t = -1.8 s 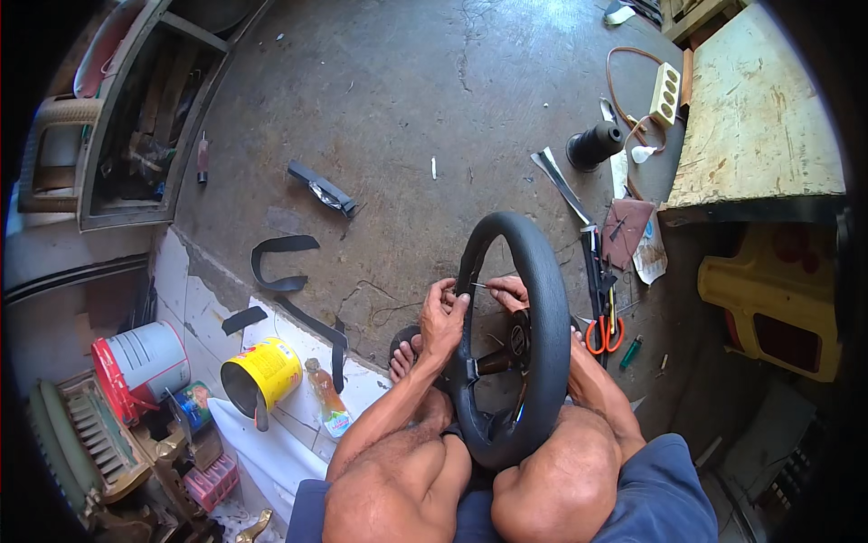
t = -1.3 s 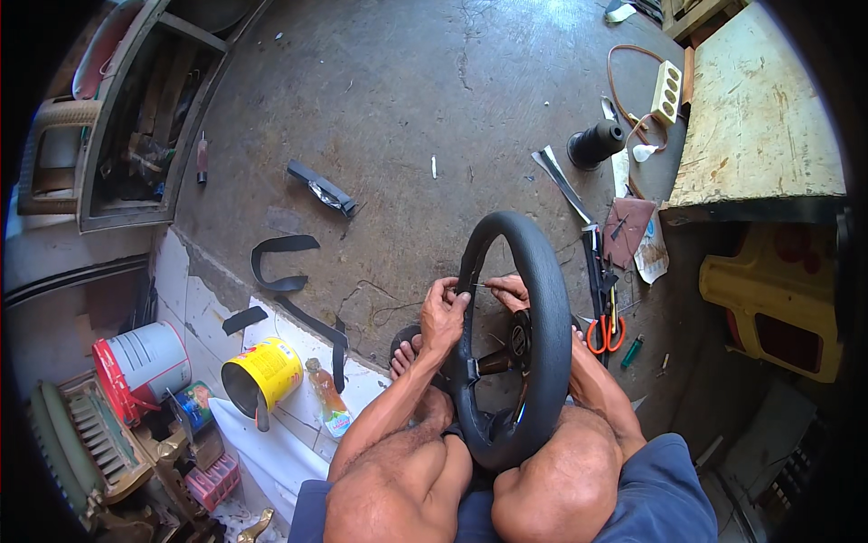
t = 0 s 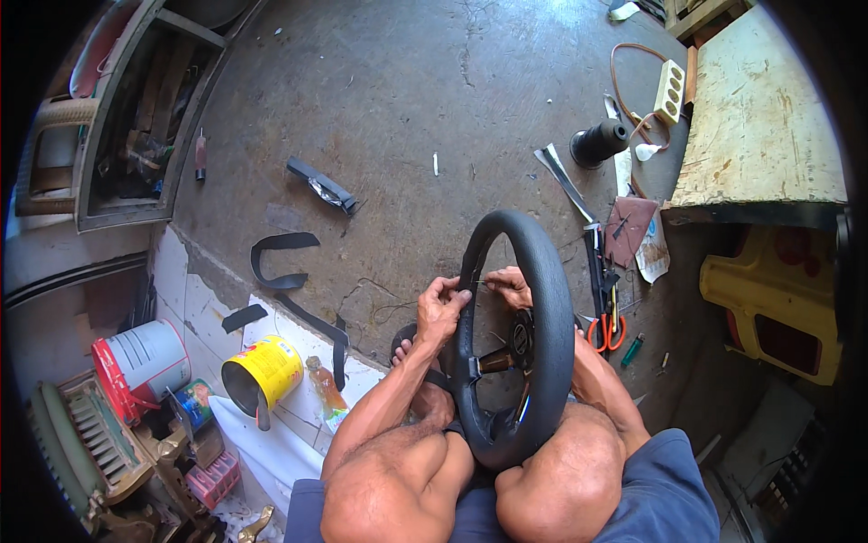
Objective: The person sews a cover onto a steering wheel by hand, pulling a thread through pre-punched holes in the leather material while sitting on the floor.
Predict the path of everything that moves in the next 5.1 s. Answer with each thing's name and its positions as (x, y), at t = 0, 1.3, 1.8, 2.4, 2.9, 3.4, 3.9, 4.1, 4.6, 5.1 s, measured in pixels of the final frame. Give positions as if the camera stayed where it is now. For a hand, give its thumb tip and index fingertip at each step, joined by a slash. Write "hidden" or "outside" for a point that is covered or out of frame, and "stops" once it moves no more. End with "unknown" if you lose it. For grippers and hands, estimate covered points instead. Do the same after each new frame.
metal sewing needle: (481, 282) (484, 283) (473, 285) (254, 288) (441, 272) (258, 273) (392, 277) (456, 279) (463, 275) hidden
thin black sewing thread: (369, 285) (369, 286) (369, 287) (362, 284) (367, 283) (360, 285) (367, 281) (371, 275) (381, 269) (409, 298)
left hand: (469, 293)/(461, 282) (469, 294)/(461, 285) (468, 288)/(463, 284) (252, 284)/(252, 286) (451, 289)/(437, 263) (259, 270)/(258, 271) (460, 289)/(451, 267) (461, 285)/(456, 280) (464, 277)/(462, 279) (339, 283)/(336, 286)
right hand: (492, 288)/(488, 278) (498, 288)/(499, 285) (490, 287)/(492, 275) (530, 262)/(531, 248) (485, 298)/(490, 271) (484, 290)/(484, 287) (490, 286)/(489, 280) (496, 279)/(495, 273) (506, 275)/(507, 270) (629, 252)/(633, 234)

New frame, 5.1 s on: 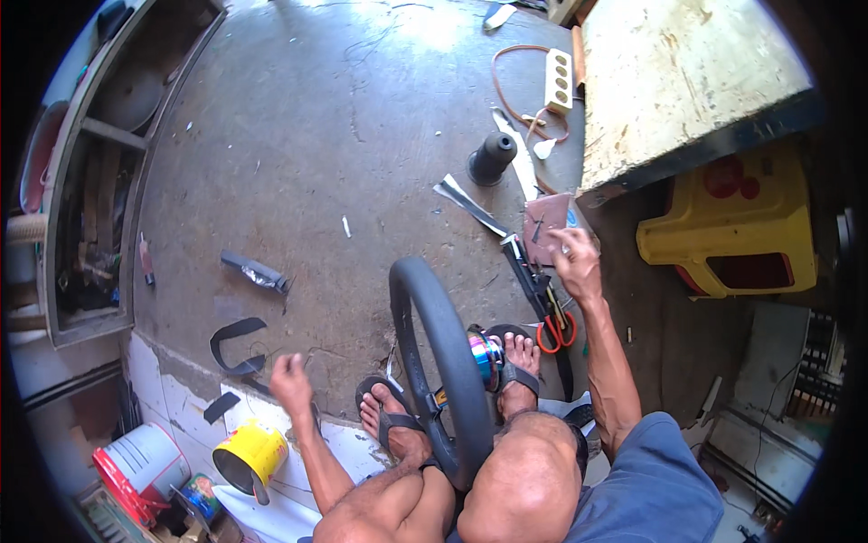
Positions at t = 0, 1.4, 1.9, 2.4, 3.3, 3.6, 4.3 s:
metal sewing needle: hidden (573, 295) (569, 299) (535, 307) (495, 278) (501, 278) (495, 264)
thin black sewing thread: (355, 356) (347, 345) (354, 338) (381, 334) (478, 291) (482, 290) (486, 282)
left hand: (295, 357)/(293, 360) (270, 367)/(257, 361) (308, 357)/(301, 346) (366, 301)/(371, 292) (491, 245)/(476, 253) (486, 238)/(488, 229) (490, 259)/(487, 256)
right hand: (553, 249)/(553, 232) (577, 298)/(580, 292) (565, 299)/(568, 300) (530, 315)/(537, 311) (515, 305)/(504, 292) (521, 293)/(504, 288) (504, 279)/(495, 268)

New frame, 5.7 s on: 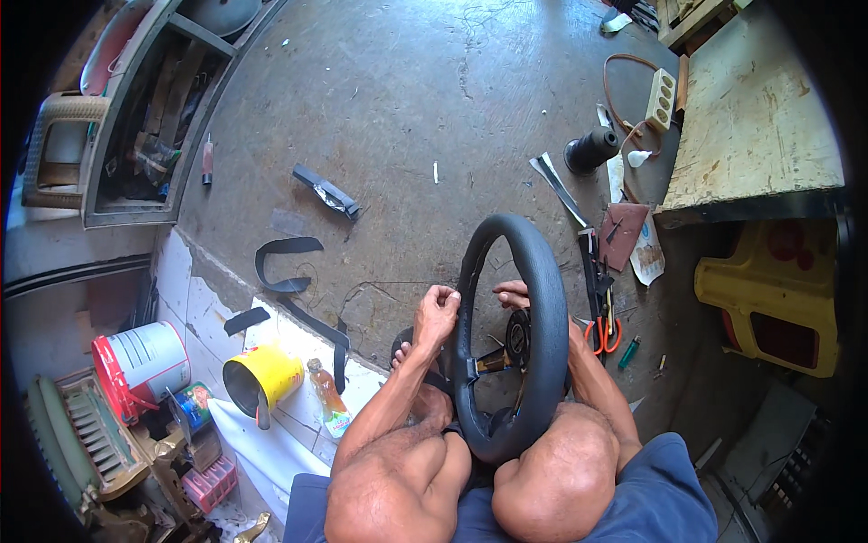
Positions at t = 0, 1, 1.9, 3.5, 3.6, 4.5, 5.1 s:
right hand: (509, 301)/(503, 293) (469, 320)/(466, 313) (467, 316)/(464, 309) (464, 323)/(475, 308) stops

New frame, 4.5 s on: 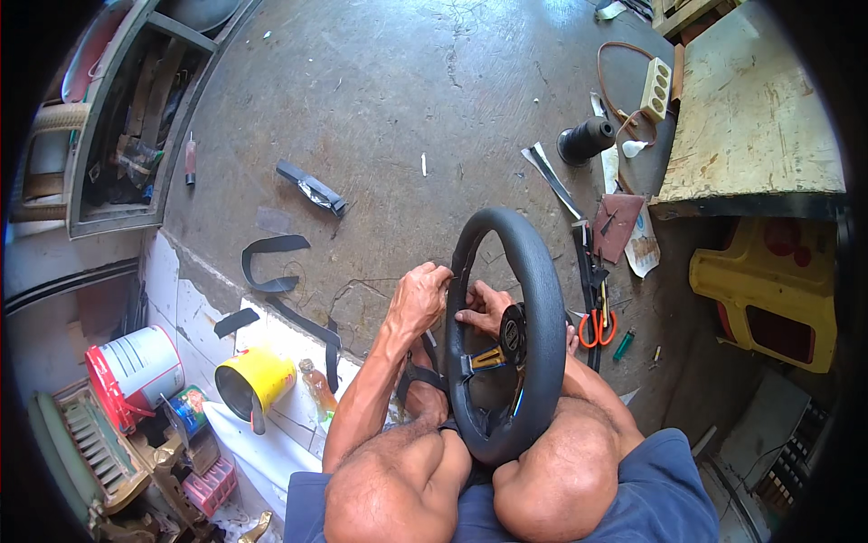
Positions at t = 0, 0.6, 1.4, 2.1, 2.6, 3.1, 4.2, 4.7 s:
left hand: (445, 280)/(449, 275) (448, 277)/(446, 275) (445, 277)/(446, 274) (443, 276)/(448, 273) (446, 276)/(449, 272) (431, 274)/(431, 274) stops
right hand: (457, 317)/(470, 301) (457, 318)/(471, 303) (457, 317)/(473, 301) (458, 315)/(473, 301) (457, 314)/(471, 300) (456, 317)/(472, 303) (488, 297)/(497, 284) (523, 220)/(534, 203)

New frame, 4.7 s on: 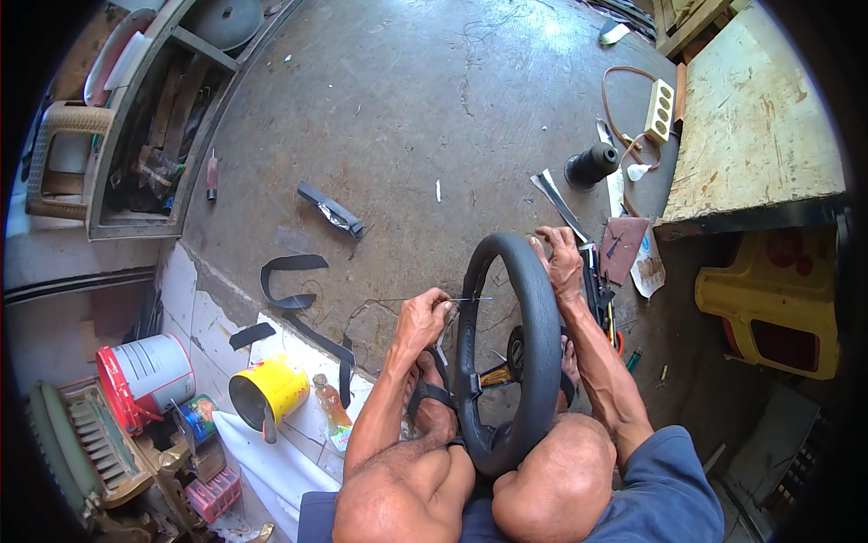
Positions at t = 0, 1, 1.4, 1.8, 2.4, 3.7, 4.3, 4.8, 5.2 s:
metal sewing needle: (472, 299) hidden hidden hidden hidden (476, 301) (481, 299) (481, 299) (649, 261)
left hand: (448, 303)/(445, 300) (472, 305)/(469, 298) (467, 304)/(469, 302) (466, 299)/(465, 293) (467, 300)/(466, 296) (470, 307)/(459, 299) (478, 312)/(472, 307) (467, 325)/(463, 317) (439, 317)/(434, 309)
right hand: (529, 245)/(540, 229) (523, 343)/(519, 336) (536, 326)/(522, 316) (530, 310)/(528, 296) (515, 305)/(517, 289) (486, 303)/(488, 290) (487, 304)/(490, 294) (502, 303)/(504, 293) (650, 264)/(651, 255)

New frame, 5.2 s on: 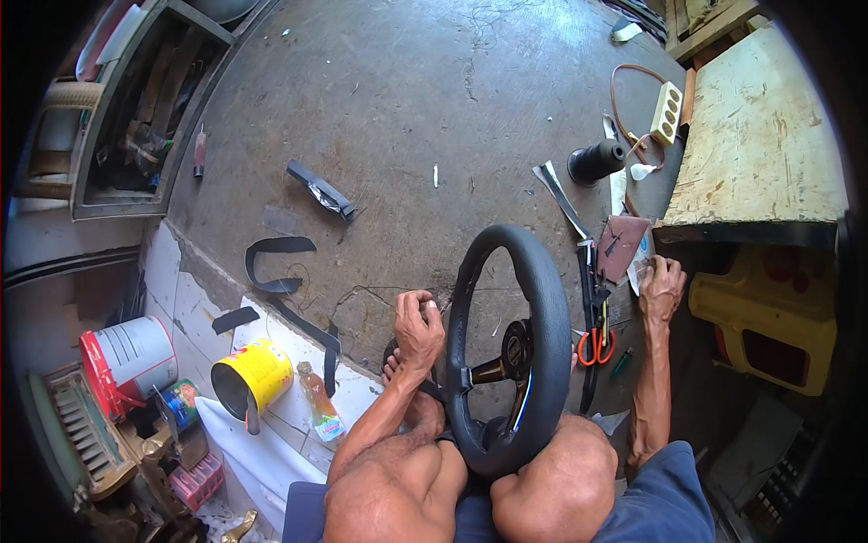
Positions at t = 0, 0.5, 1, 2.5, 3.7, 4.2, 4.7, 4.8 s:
metal sewing needle: (648, 262) (500, 325) (631, 237) (635, 251) hidden (459, 291) (456, 295) (467, 309)
thin black sewing thread: (387, 288) (374, 289) (376, 290) (363, 293) (372, 291) stops
left hand: (432, 306)/(428, 297) (451, 304)/(450, 285) (444, 298)/(442, 297) (313, 298)/(310, 296) (306, 293)/(302, 290) (445, 300)/(449, 293) (440, 303)/(442, 298) (460, 312)/(460, 309)
right hand: (649, 265)/(651, 257) (508, 302)/(507, 295) (618, 250)/(624, 233) (633, 259)/(634, 253) (585, 293)/(591, 273) (501, 307)/(495, 293) (495, 316)/(495, 304) (501, 320)/(497, 309)

